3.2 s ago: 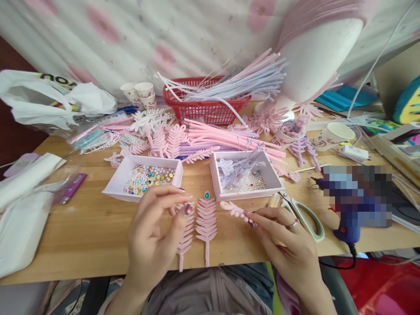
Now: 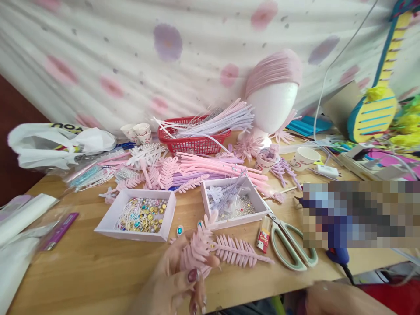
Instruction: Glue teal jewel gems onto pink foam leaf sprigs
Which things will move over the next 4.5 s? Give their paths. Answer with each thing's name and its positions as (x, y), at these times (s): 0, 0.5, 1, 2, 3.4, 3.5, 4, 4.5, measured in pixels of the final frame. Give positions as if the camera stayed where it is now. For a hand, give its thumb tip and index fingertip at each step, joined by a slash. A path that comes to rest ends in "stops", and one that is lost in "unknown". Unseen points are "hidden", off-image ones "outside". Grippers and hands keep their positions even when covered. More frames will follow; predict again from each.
blue hot glue gun: (333, 227) (328, 219) (287, 259) (253, 264) (249, 264) (252, 266) (254, 266) (252, 269)
pink leaf sprig: (198, 248) (190, 238) (188, 242) (192, 249) stops
left hand: (194, 269)/(203, 245) (200, 240)/(199, 241) (197, 237)/(196, 242) (193, 248)/(202, 237) (194, 249)/(204, 236) (194, 249)/(203, 236) (194, 247)/(201, 241) (197, 249)/(203, 242)

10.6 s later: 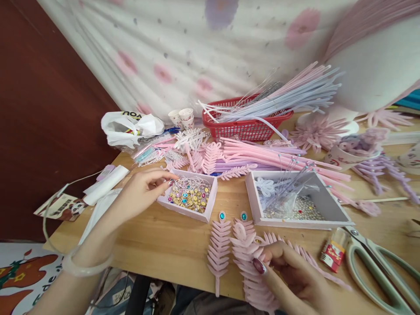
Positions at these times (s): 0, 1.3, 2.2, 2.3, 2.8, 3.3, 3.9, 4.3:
pink leaf sprig: (253, 267) (259, 254) (256, 267) (255, 267) (268, 270) (263, 266) (258, 265) (267, 267)
teal jewel gem: hidden (246, 243) (243, 253) (242, 254) (249, 240) (245, 244) (243, 244) (244, 231)
left hand: (170, 183)/(178, 183) (232, 233)/(234, 235) (231, 247)/(229, 230) (230, 248)/(228, 231) (233, 244)/(234, 227) (234, 235)/(246, 238) (231, 235)/(241, 242) (222, 222)/(235, 221)
right hand: (260, 257)/(259, 266) (281, 266)/(268, 264) (289, 279)/(265, 273) (287, 279)/(264, 275) (279, 272)/(272, 266) (271, 267)/(266, 264) (271, 270)/(267, 268) (270, 257)/(261, 253)

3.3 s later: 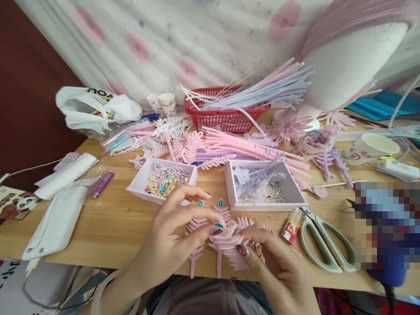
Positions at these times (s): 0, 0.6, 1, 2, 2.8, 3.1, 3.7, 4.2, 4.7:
pink leaf sprig: (233, 245) (230, 245) (237, 246) (223, 244) (215, 246) (214, 253) (217, 260) (216, 252) hidden
teal jewel gem: (219, 227) (217, 227) (219, 216) (211, 226) hidden hidden (203, 249) hidden hidden
left hand: (209, 220)/(220, 221) (206, 219)/(215, 225) (198, 208)/(210, 206) (200, 221)/(212, 218) (194, 228)/(193, 231) (195, 235)/(193, 239) (190, 243)/(190, 249) (193, 235)/(193, 237) (265, 280)/(268, 275)
right hand: (240, 245)/(236, 243) (240, 247)/(236, 246) (240, 237)/(234, 234) (241, 248)/(227, 247) (245, 251)/(222, 253) (247, 257)/(224, 260) (249, 266)/(225, 269) (248, 260)/(228, 265) unknown

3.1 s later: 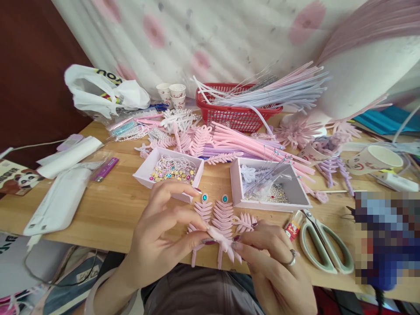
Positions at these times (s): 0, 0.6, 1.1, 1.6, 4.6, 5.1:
blue hot glue gun: (385, 236) (385, 236) (385, 236) (385, 236) (385, 236) (413, 250)
pink leaf sprig: (224, 243) (227, 250) (226, 243) hidden (276, 230) (276, 230)
pink leaf sprig: hidden hidden hidden hidden (196, 143) (220, 218)
teal jewel gem: hidden (217, 237) hidden hidden (261, 216) (261, 216)
left hand: (206, 225)/(204, 229) (205, 231)/(202, 237) (206, 224)/(204, 226) (269, 273)/(270, 270) (198, 133)/(190, 137) (232, 227)/(220, 211)
right hand: (252, 251)/(233, 251) (256, 259)/(235, 258) (255, 253)/(237, 255) unknown

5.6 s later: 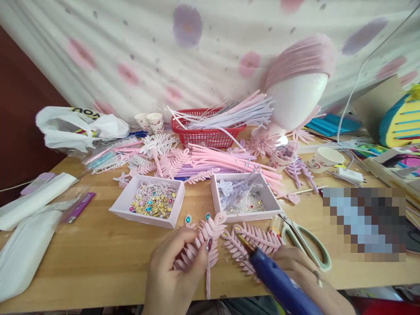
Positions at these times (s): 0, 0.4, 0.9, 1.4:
blue hot glue gun: hidden (256, 265) (253, 270) (247, 269)
left hand: (198, 242)/(201, 249) (198, 245)/(205, 254) (199, 247)/(205, 260) (197, 247)/(203, 257)
right hand: (287, 298)/(267, 285) (264, 314)/(259, 278) outside/(259, 281) outside/(254, 275)

